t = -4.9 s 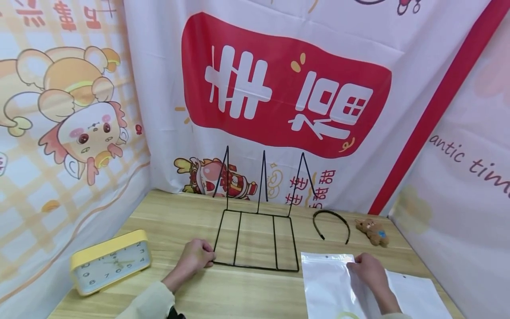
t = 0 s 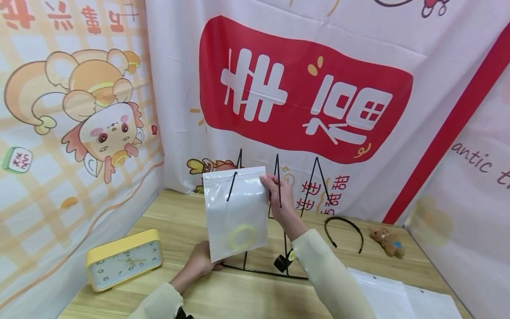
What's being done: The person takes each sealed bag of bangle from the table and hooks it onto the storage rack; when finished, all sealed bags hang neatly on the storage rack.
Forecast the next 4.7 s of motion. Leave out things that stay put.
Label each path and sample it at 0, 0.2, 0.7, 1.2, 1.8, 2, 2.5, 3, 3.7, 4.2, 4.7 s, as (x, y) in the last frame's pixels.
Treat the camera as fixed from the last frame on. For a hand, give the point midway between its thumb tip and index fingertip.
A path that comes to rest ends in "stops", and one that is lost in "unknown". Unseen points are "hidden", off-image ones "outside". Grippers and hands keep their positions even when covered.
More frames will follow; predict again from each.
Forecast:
sealed bag with yellow bangle: (237, 213) (237, 205) (237, 189) (238, 185) (236, 181) stops
sealed bag with white bangle: (384, 297) (384, 297) (384, 297) (384, 297) (384, 297) (384, 297) (384, 297) (384, 297) (381, 295) (378, 293) (363, 286)
right hand: (258, 175) (260, 171) (260, 165) (259, 163) (262, 173) (273, 188) (353, 248) (396, 287) unknown

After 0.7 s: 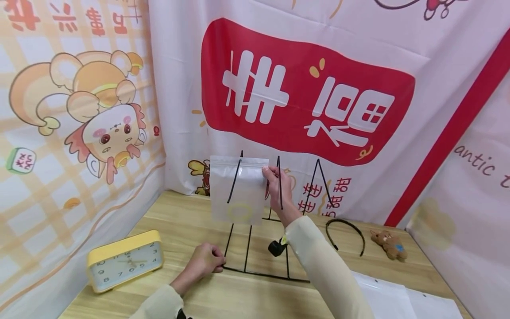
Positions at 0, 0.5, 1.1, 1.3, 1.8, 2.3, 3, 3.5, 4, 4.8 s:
sealed bag with white bangle: (386, 300) (386, 300) (386, 300) (386, 300) (386, 300) (386, 300) (384, 298) (382, 296) (368, 290) (322, 254)
right hand: (261, 167) (261, 164) (263, 174) (275, 189) (354, 251) (398, 290) unknown

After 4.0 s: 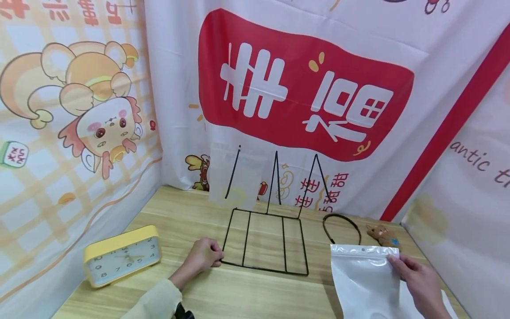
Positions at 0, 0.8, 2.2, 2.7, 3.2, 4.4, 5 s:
sealed bag with white bangle: (367, 285) (321, 253) (277, 238) (275, 230) (273, 216) (274, 194) (274, 188)
right hand: (387, 253) (347, 228) (303, 207) (300, 199) (298, 188) (295, 170) (294, 166)

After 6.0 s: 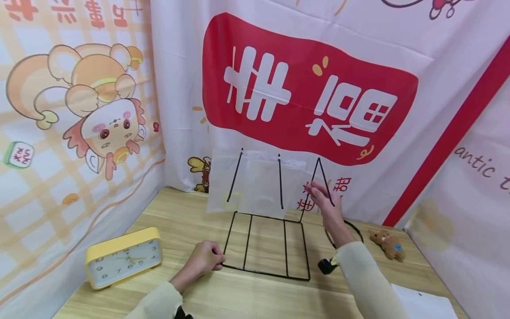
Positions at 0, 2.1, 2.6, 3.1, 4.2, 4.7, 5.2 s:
sealed bag with dark bangle: (427, 305) hidden hidden hidden (345, 255) (329, 242) (325, 237)

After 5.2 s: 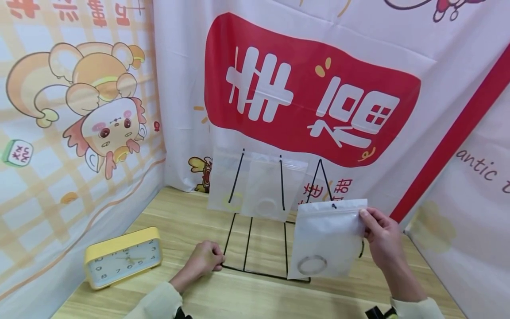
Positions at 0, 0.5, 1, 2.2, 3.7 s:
sealed bag with dark bangle: (328, 240) (323, 226) (317, 212) (314, 197) (313, 192)
right hand: (354, 209) (348, 197) (343, 184) (338, 171) (343, 206)

